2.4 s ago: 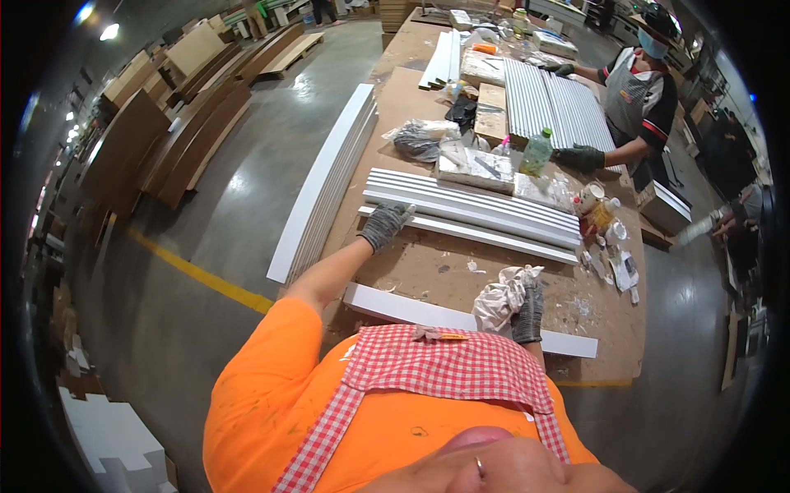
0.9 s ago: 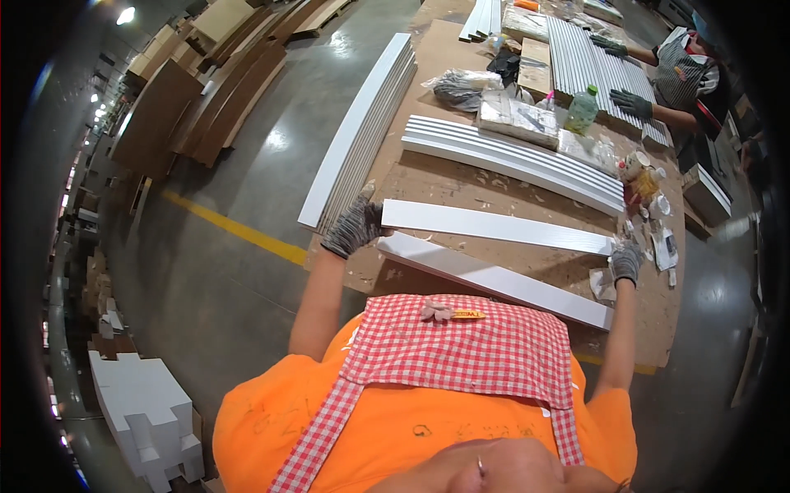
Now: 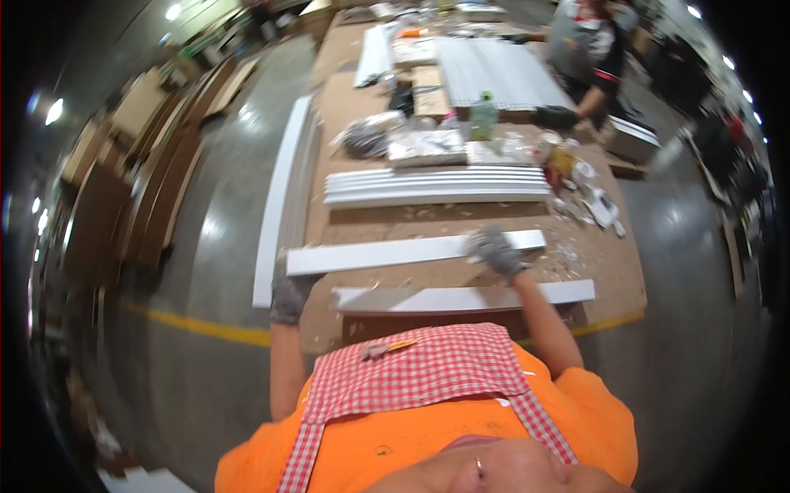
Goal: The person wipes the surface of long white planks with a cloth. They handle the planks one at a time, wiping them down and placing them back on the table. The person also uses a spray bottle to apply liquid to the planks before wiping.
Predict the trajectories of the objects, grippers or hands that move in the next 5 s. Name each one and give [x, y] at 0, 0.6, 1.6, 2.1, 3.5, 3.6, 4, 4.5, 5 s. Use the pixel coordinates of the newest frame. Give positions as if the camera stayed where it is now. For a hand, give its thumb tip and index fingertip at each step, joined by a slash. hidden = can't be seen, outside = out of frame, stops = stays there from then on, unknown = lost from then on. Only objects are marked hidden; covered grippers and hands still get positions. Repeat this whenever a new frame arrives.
long white plank: [413, 250] [436, 244] [423, 244] [419, 261] [473, 246] [468, 249] [458, 250] [465, 253] [440, 254]
stained white cloth: [481, 253] [278, 270] [527, 263] [533, 259] [576, 267] [585, 263] [570, 251] [618, 226] [540, 244]
left hand: [283, 252]/[313, 244] [318, 271]/[307, 244] [286, 239]/[306, 235] [288, 269]/[308, 261] [340, 252]/[346, 243] [336, 253]/[341, 242] [341, 248]/[340, 230] [336, 255]/[345, 244] [330, 261]/[348, 244]
right hand: [476, 251]/[471, 250] [288, 286]/[281, 272] [532, 222]/[537, 231] [540, 221]/[549, 215] [590, 240]/[597, 241] [597, 233]/[600, 236] [572, 218]/[580, 219] [634, 202]/[631, 199] [531, 241]/[535, 236]

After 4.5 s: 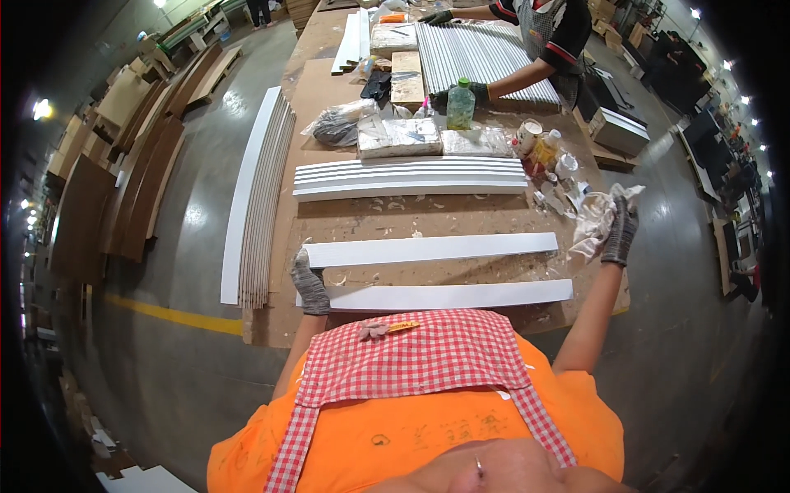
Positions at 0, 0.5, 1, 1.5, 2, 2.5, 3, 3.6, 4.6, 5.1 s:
long white plank: [432, 248] [406, 249] [433, 249] [430, 249] [420, 255] [424, 257] stops
stained white cloth: [597, 219] [515, 237] [285, 260] [430, 271] [546, 243] [347, 223] [359, 225] stops
left hand: [299, 254]/[308, 242] [292, 261]/[310, 242] [296, 272]/[298, 256] [297, 256]/[306, 244] [296, 262]/[306, 255] stops
right hand: [615, 194]/[613, 191] [505, 233]/[510, 228] [290, 267]/[301, 256] [417, 256]/[413, 240] [536, 206]/[544, 203] [364, 232]/[370, 194] [619, 187]/[619, 185] [456, 269]/[460, 240] [435, 251]/[446, 221] [432, 276]/[441, 239]

